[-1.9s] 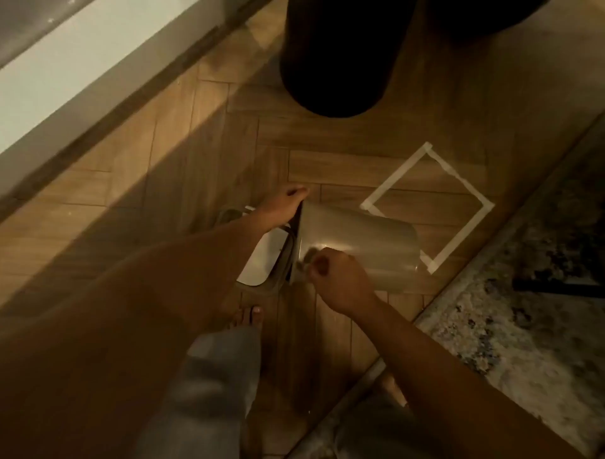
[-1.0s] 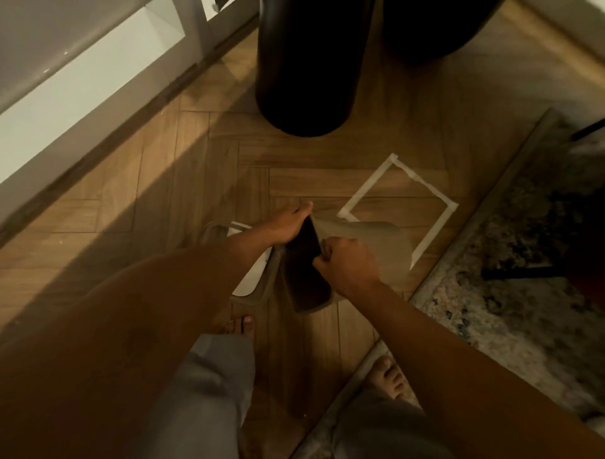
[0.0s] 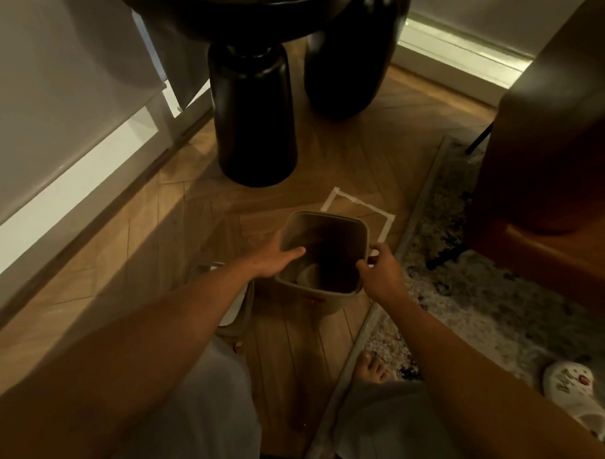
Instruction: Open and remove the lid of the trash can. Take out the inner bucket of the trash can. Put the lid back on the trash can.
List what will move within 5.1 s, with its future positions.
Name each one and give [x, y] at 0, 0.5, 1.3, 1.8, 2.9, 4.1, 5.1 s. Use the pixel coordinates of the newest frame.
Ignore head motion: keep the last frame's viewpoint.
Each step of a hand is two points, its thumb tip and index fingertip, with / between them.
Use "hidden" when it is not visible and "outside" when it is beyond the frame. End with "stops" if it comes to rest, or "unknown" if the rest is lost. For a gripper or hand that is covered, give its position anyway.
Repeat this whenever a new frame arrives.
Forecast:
beige plastic trash can body: [323, 257] [332, 266] [337, 270] [336, 280] [327, 273] stops
trash can lid with white swing flap: [232, 305] [232, 305] [232, 305] [232, 305] [220, 294] [212, 277] [327, 238]
left hand: [306, 247]/[297, 231] [314, 262]/[311, 241] [305, 297]/[312, 237] [306, 292]/[309, 246] [187, 265]/[182, 275] [182, 238]/[181, 241] [284, 197]/[282, 194]
right hand: [360, 260]/[368, 246] [347, 288]/[362, 261] [339, 316]/[369, 261] [346, 310]/[367, 262] [238, 260]/[243, 261] [231, 254]/[233, 266] [267, 279]/[280, 254]

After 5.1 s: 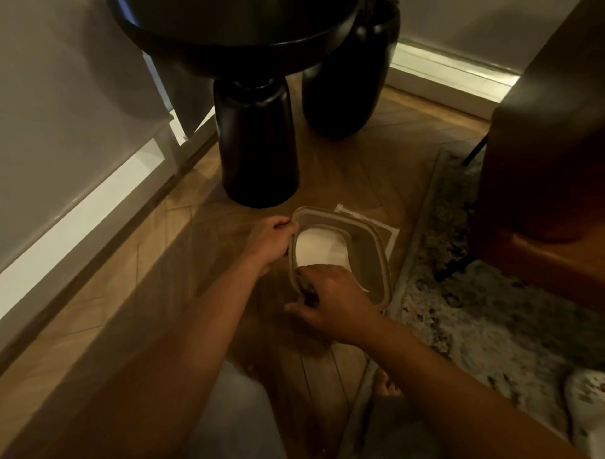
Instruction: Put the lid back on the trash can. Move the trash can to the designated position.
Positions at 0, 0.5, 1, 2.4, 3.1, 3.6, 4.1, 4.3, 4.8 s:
trash can lid with white swing flap: [337, 257] [345, 240] [368, 219] [353, 287] stops
left hand: [295, 221]/[293, 218] [324, 214]/[323, 218] [325, 226]/[322, 243] [327, 282]/[322, 264] [323, 291]/[315, 263] [340, 255]/[328, 233] [347, 266]/[336, 239] [348, 268]/[335, 239] [349, 280]/[324, 235]
right hand: [285, 304]/[295, 277] [344, 259]/[341, 260] [406, 204]/[398, 198] [382, 325]/[401, 334] [379, 327]/[391, 340] [384, 264]/[394, 249] [355, 286]/[377, 259] [352, 290]/[376, 259] [360, 299]/[388, 258]

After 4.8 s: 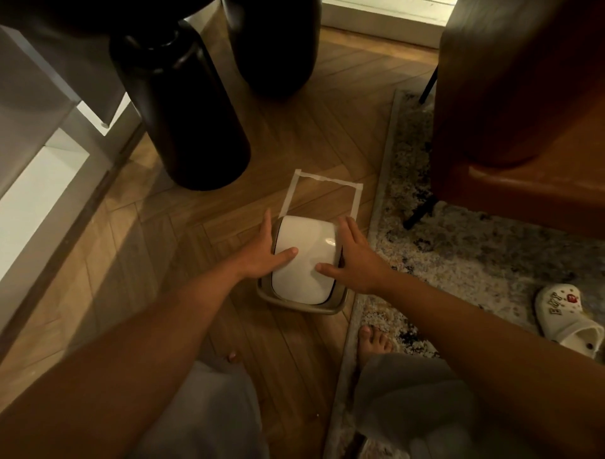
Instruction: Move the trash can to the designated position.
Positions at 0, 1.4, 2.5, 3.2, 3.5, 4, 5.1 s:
beige plastic trash can body: [302, 308] [309, 287] [319, 250] [321, 208] [322, 196] [324, 184] [324, 184]
trash can lid with white swing flap: [305, 260] [314, 241] [325, 208] [328, 167] [328, 152] [330, 139] [332, 142]
left hand: [300, 250]/[268, 206] [294, 270]/[278, 225] [297, 243]/[283, 204] [299, 197]/[286, 175] [301, 181]/[293, 161] [302, 166]/[295, 146] [306, 177]/[298, 130]
right hand: [315, 267]/[340, 217] [333, 291]/[351, 234] [341, 252]/[361, 207] [345, 205]/[361, 176] [345, 187]/[360, 163] [348, 174]/[362, 149] [340, 182]/[364, 136]

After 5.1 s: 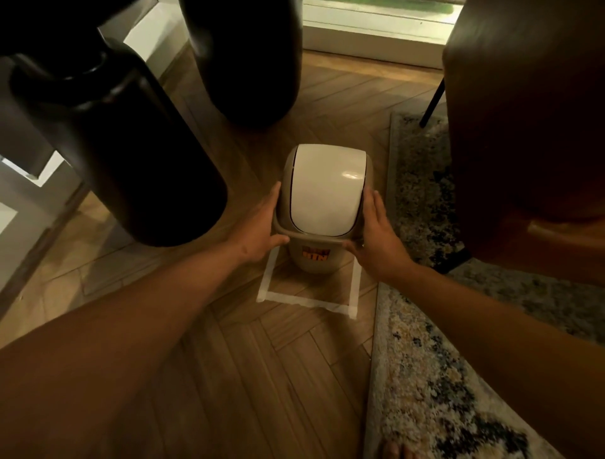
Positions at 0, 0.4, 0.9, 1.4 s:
left hand: [293, 238]/[279, 177] [294, 231]/[284, 185] [295, 232]/[284, 189] [289, 232]/[275, 197]
right hand: [340, 243]/[370, 182] [340, 240]/[370, 182] [340, 240]/[376, 184] [346, 239]/[363, 208]

